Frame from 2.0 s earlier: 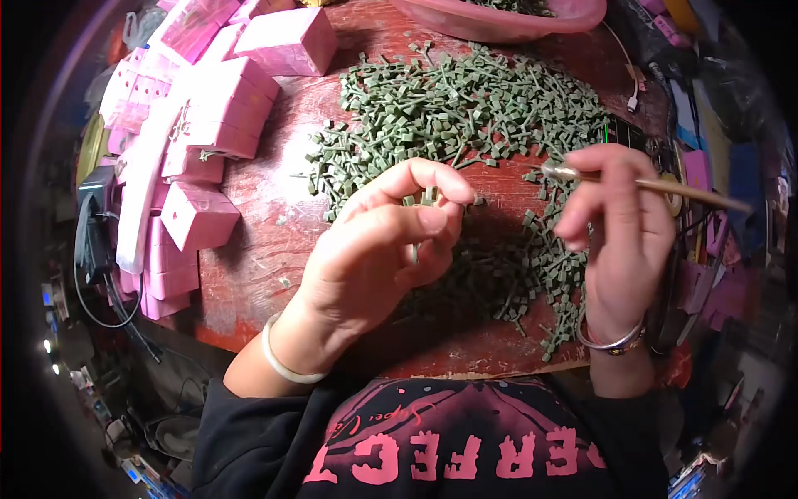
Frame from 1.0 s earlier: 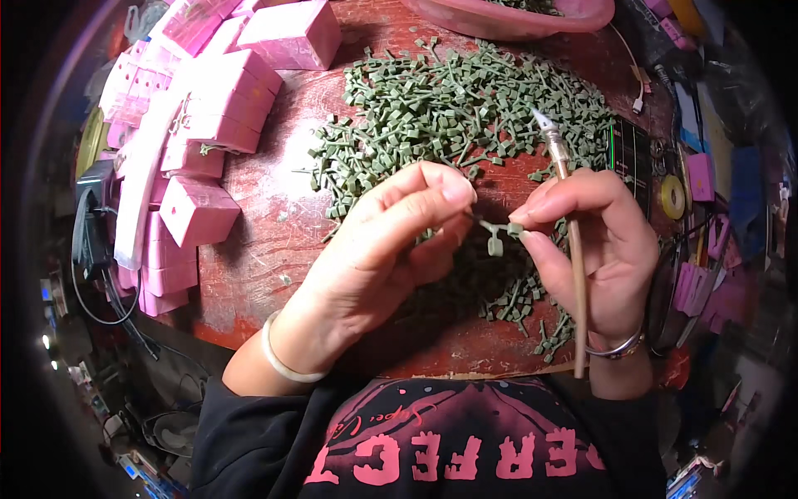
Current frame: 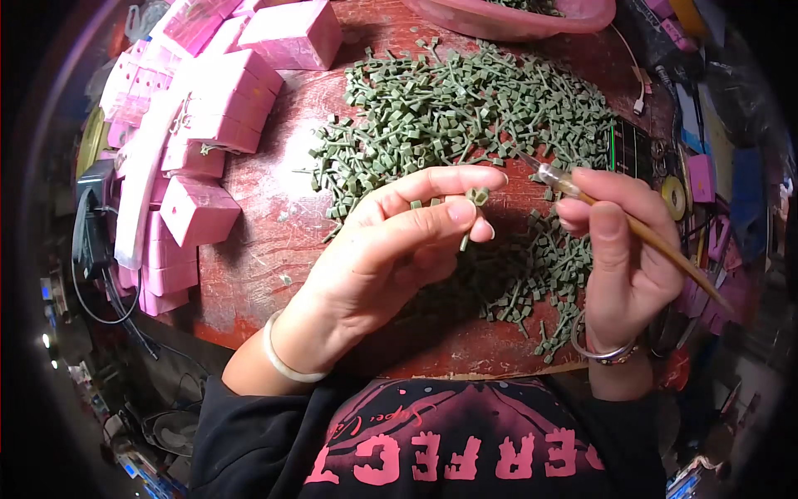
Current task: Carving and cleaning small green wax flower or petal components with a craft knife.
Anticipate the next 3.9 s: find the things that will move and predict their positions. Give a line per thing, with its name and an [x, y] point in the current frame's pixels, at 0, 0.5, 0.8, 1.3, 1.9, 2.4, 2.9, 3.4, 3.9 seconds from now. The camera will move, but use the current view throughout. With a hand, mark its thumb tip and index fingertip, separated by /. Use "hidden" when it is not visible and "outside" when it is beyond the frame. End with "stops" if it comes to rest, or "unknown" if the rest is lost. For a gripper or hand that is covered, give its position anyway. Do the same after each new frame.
craft knife with wooden handle: [627, 222] [629, 259] [623, 270] [596, 291] [590, 307] [603, 302] [600, 306] [606, 292] [597, 298]
green wax sprig: [476, 207] [490, 215] [487, 213] [485, 220] [476, 233] [476, 237] [476, 238] [478, 233] [486, 230]
left hand: [463, 210]/[486, 178] [476, 228]/[492, 189] [468, 218]/[492, 190] [467, 204]/[485, 184] [461, 210]/[483, 199] stops
right hand: [608, 209]/[588, 175] [607, 244]/[577, 221] [599, 254]/[574, 224] [558, 269]/[543, 243] [545, 289]/[528, 260] [568, 293]/[550, 263] [561, 300]/[544, 265] [569, 286]/[550, 251] [557, 278]/[542, 247]

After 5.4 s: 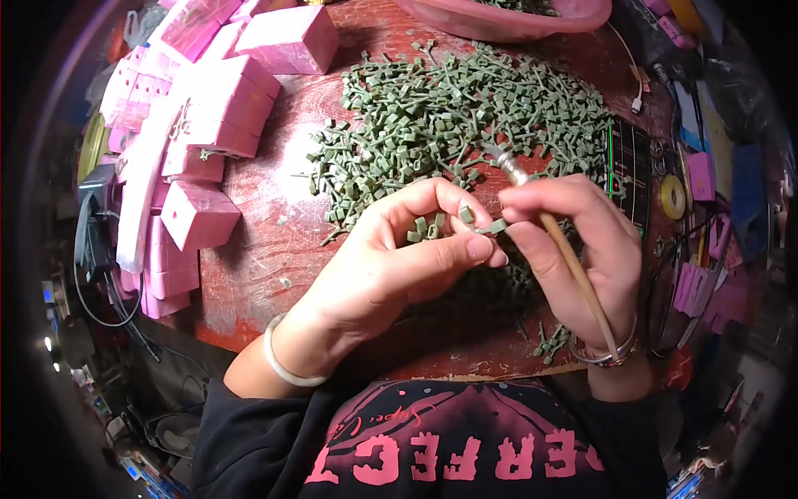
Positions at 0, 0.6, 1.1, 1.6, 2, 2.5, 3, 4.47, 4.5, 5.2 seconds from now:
craft knife with wooden handle: [562, 243] [602, 275] [564, 301] [562, 311] [577, 308] [631, 211] [633, 227] [560, 227] stops
bunch of green wax pieces: [425, 230] [410, 210] [408, 211] [413, 210] [420, 213] [422, 218] [415, 227] [423, 249] [424, 253] [423, 230]
green wax sprig: [483, 225] [467, 203] [463, 203] [468, 203] [479, 207] [478, 210] [484, 214] hidden hidden hidden
left hand: [476, 241]/[474, 224] [452, 200]/[456, 200] [449, 201]/[454, 206] [452, 199]/[459, 206] [469, 205]/[472, 210] [465, 213]/[472, 211] [493, 245]/[490, 193] [448, 202]/[444, 212] [450, 204]/[444, 211] [488, 228]/[478, 232]
right hand: [518, 226]/[523, 194] [563, 272]/[546, 221] [520, 282]/[510, 237] [518, 277]/[509, 239] [526, 266]/[528, 238] [625, 191]/[578, 175] [655, 225]/[584, 202] [514, 235]/[525, 216] stops

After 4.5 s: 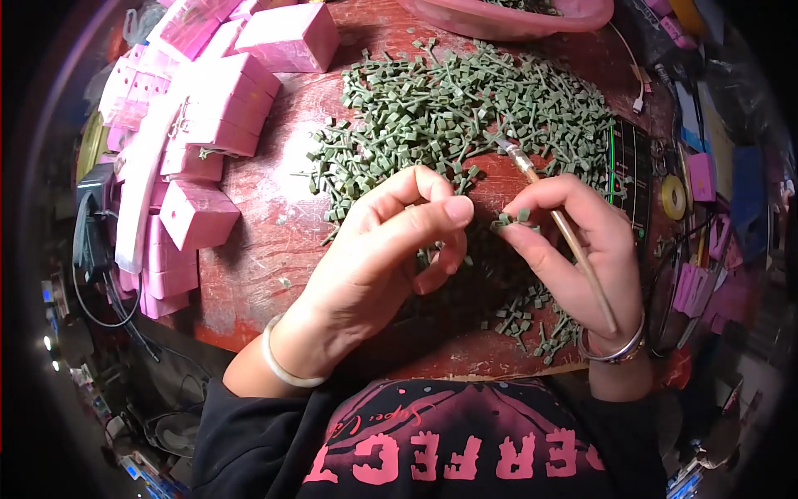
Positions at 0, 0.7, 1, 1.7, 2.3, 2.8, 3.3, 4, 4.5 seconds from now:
craft knife with wooden handle: [565, 230] [563, 231] [574, 222] [583, 229] [602, 270] [625, 251] [620, 260] [514, 237] [558, 236]
bunch of green wax pieces: [425, 253] [424, 230] [412, 221] [419, 211] [415, 208] [418, 216] [418, 222] [431, 247] [427, 213]
green wax sprig: [512, 221] [504, 215] [491, 197] [474, 208] [473, 207] [483, 212] [481, 208] [459, 199] hidden
left hand: [451, 203]/[445, 210] [489, 228]/[479, 232] [463, 198]/[459, 206] [459, 206]/[468, 209] [453, 205]/[476, 183] [476, 220]/[481, 188] [484, 230]/[481, 203] [450, 195]/[475, 190] [469, 216]/[462, 214]
right hand: [517, 233]/[528, 215] [514, 233]/[524, 212] [519, 220]/[534, 199] [651, 247]/[535, 209] [581, 258]/[556, 225] [648, 237]/[596, 229] [600, 249]/[561, 226] [519, 235]/[501, 214] [536, 241]/[537, 221]

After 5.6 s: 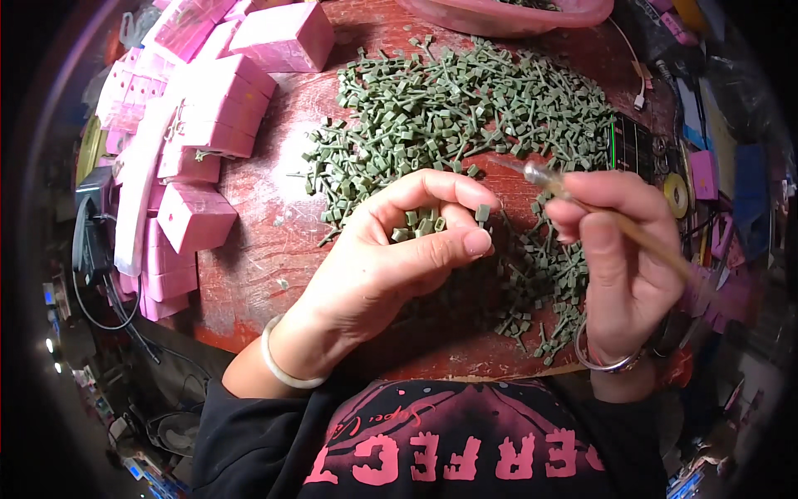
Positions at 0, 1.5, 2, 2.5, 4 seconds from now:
craft knife with wooden handle: [617, 221] [581, 245] [571, 255] [614, 239] [620, 201]
bunch of green wax pieces: [419, 226] [432, 250] [416, 219] [411, 223] [416, 231]
green wax sprig: hidden [518, 235] [487, 213] [479, 209] [490, 218]
left hand: [473, 245]/[477, 203] [491, 250]/[489, 249] [475, 224]/[462, 206] [476, 231]/[479, 188] [487, 243]/[492, 202]
right hand: [595, 221]/[580, 170] [528, 234]/[551, 218] [501, 291]/[532, 255] [568, 237]/[549, 199] [576, 199]/[557, 187]

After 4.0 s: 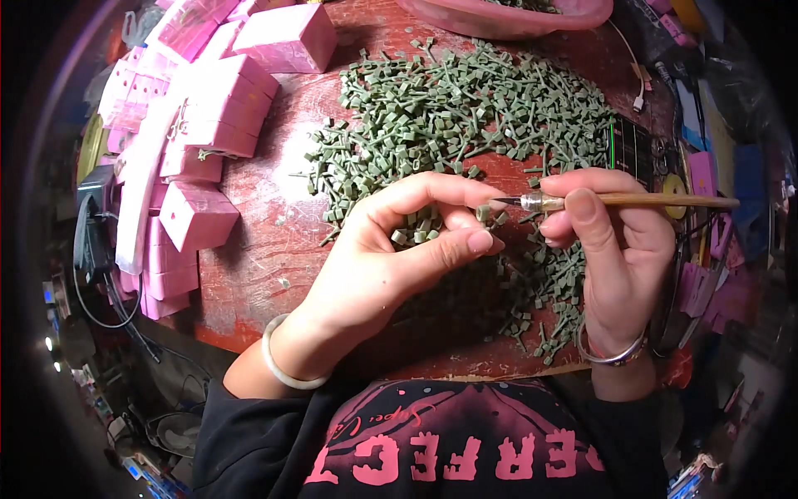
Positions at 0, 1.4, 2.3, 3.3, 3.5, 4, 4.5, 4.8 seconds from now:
craft knife with wooden handle: [617, 200] [501, 226] [530, 224] [598, 226] [618, 251] [611, 269] [624, 195] [626, 215]
green wax sprig: hidden hidden [493, 193] [492, 217] [494, 219] [494, 227] [485, 217] [489, 220]
left hand: [487, 241]/[491, 201] [411, 175]/[429, 193] [435, 190]/[443, 193] [483, 234]/[485, 189] [478, 231]/[484, 188] [478, 231]/[489, 198] [480, 222]/[477, 206] [477, 235]/[468, 199]
right hand: [574, 198]/[555, 186] [507, 221]/[489, 197] [526, 222]/[526, 205] [626, 214]/[557, 148] [617, 254]/[569, 209] [580, 252]/[544, 223] [610, 170]/[562, 172] [603, 201]/[569, 181]

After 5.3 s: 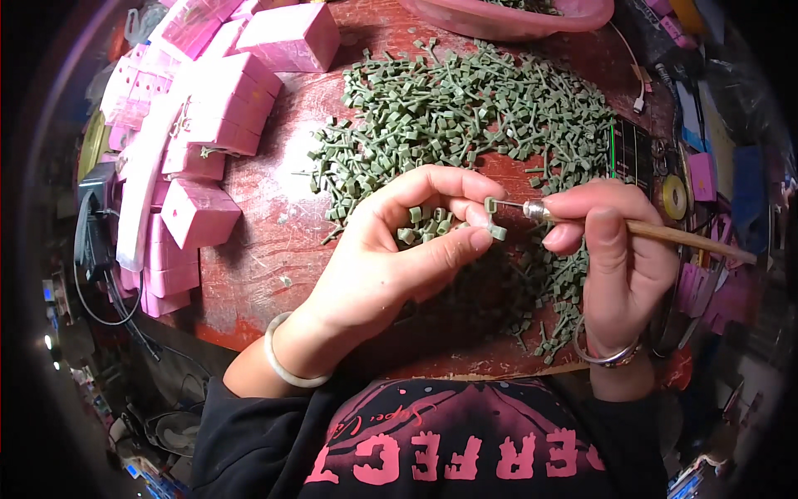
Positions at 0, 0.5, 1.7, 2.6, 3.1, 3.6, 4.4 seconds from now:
craft knife with wooden handle: [627, 227] [613, 256] [618, 255] [600, 210] [500, 235] [542, 235] [560, 248]
bunch of green wax pieces: [425, 226] [423, 227] [426, 229] [435, 243] [405, 226] [416, 233] [442, 237]
green wax sprig: [494, 220] [490, 218] [494, 226] [503, 245] [430, 235] hidden hidden
green wax sprig: hidden hidden hidden hidden hidden [497, 218] [514, 251]
left hand: [485, 240]/[488, 194] [477, 236]/[480, 190] [485, 245]/[487, 203] [487, 259]/[493, 223] [419, 161]/[442, 216] [432, 184]/[447, 188] [500, 257]/[496, 239]
right hand: [594, 219]/[562, 204] [582, 238]/[552, 217] [603, 264]/[558, 222] [631, 167]/[573, 200] [512, 253]/[497, 227] [525, 242]/[533, 216] [509, 259]/[523, 227]

